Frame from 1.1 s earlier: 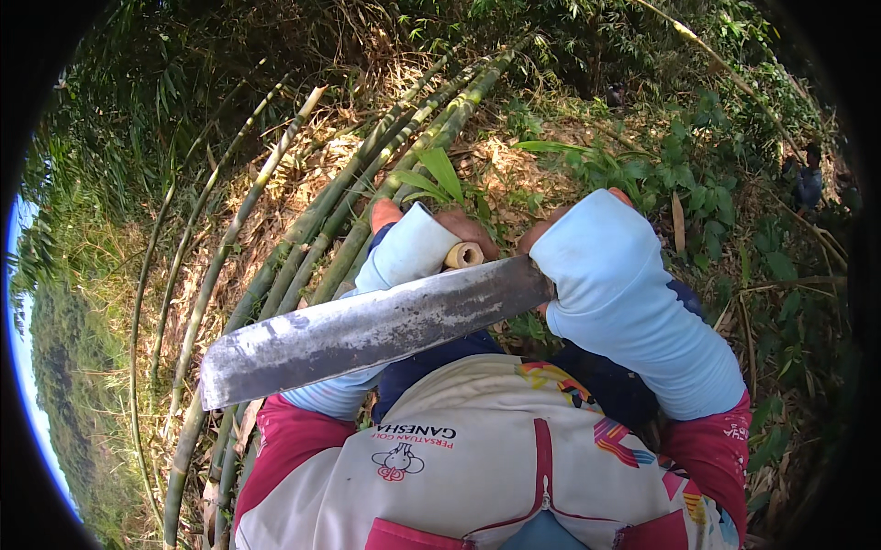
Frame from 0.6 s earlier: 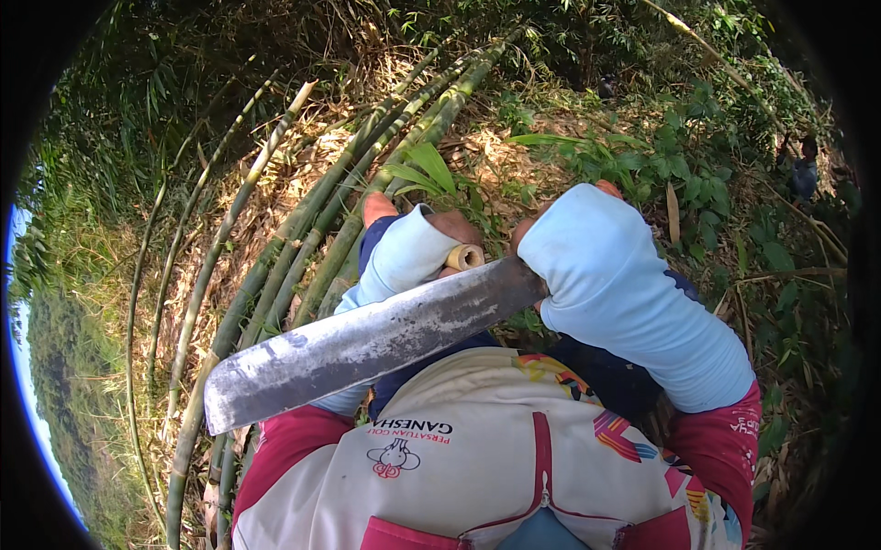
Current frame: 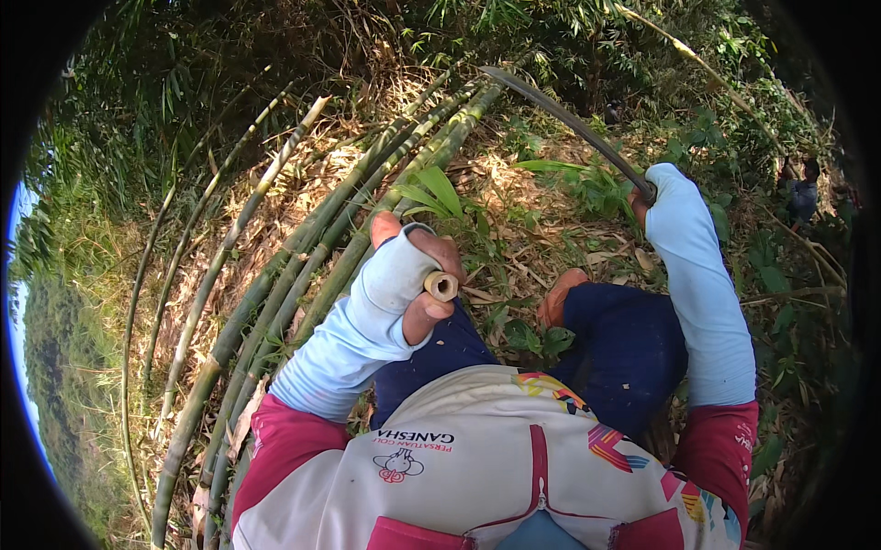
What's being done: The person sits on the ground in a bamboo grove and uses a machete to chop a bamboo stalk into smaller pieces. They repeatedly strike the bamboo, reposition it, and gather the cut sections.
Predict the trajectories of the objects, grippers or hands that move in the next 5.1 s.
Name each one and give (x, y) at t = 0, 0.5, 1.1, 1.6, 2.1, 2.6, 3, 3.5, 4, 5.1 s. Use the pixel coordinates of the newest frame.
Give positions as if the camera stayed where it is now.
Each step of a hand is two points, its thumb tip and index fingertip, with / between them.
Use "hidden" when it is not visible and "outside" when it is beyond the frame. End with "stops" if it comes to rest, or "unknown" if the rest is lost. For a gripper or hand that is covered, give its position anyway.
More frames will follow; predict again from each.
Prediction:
steel machete: (578, 124) (402, 325) (381, 345) (387, 355) (398, 355) (582, 114) (407, 283) (378, 333) (506, 151) (426, 243)
short tan bamboo stick: (440, 285) (463, 255) (470, 276) (472, 278) (469, 282) (419, 263) (447, 239) (459, 264) (467, 349) (460, 345)
left hand: (463, 312)/(457, 276) (471, 285)/(477, 246) (421, 207)/(480, 245) (456, 261)/(483, 287) (434, 278)/(475, 284) (426, 291)/(436, 268) (391, 210)/(409, 216) (415, 226)/(431, 218) (469, 365)/(468, 344) (477, 387)/(480, 345)
right hand: (639, 199)/(650, 193) (561, 303)/(550, 268) (533, 312)/(524, 278) (539, 316)/(527, 281) (552, 296)/(537, 270) (641, 202)/(652, 194) (571, 279)/(574, 254) (529, 306)/(525, 273) (604, 195)/(610, 187) (563, 251)/(566, 230)

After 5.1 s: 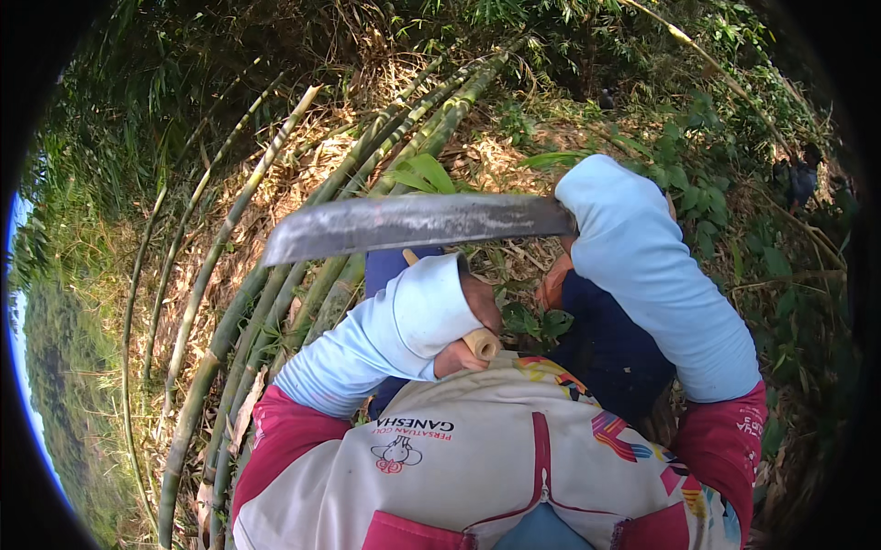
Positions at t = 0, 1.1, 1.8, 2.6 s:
steel machete: (429, 220) (572, 132) (569, 149) (635, 119)
short tan bamboo stick: (465, 327) (367, 170) (361, 168) (465, 203)
left hand: (482, 372)/(486, 327) (347, 98)/(313, 77) (298, 119)/(272, 120) (364, 201)/(366, 196)
right hand: (572, 231)/(576, 209) (603, 229)/(615, 224) (599, 237)/(609, 228) (592, 204)/(592, 196)

